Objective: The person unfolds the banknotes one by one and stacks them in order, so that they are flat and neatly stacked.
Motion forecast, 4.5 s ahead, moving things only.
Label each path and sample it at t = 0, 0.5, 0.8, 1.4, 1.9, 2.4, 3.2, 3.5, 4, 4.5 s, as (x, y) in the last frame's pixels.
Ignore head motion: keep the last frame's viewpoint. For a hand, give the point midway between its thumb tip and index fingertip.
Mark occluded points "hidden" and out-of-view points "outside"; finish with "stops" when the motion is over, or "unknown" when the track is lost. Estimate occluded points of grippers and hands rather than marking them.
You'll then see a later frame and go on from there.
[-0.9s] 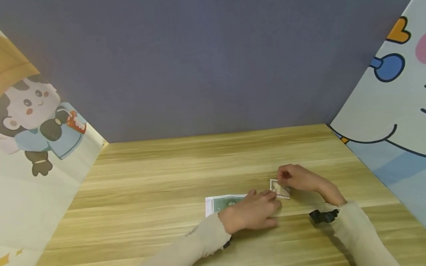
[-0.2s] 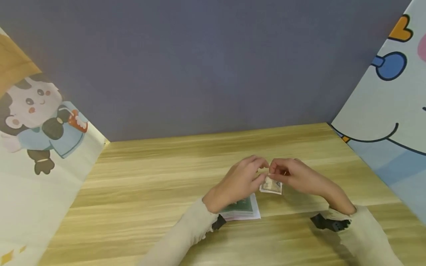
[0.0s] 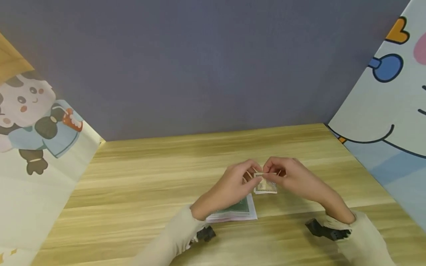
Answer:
small brown banknote: (266, 183) (239, 191) (233, 195) (229, 196) (229, 193) (230, 179) (228, 202) (228, 204) stops
left hand: (265, 177) (235, 194) (227, 202) (228, 200) (225, 186) (214, 188) (210, 210) (211, 211) (212, 214) (216, 212)
right hand: (266, 177) (252, 174) (239, 185) (225, 190) (232, 186) (252, 180) (249, 206) (248, 209) (248, 208) (235, 209)

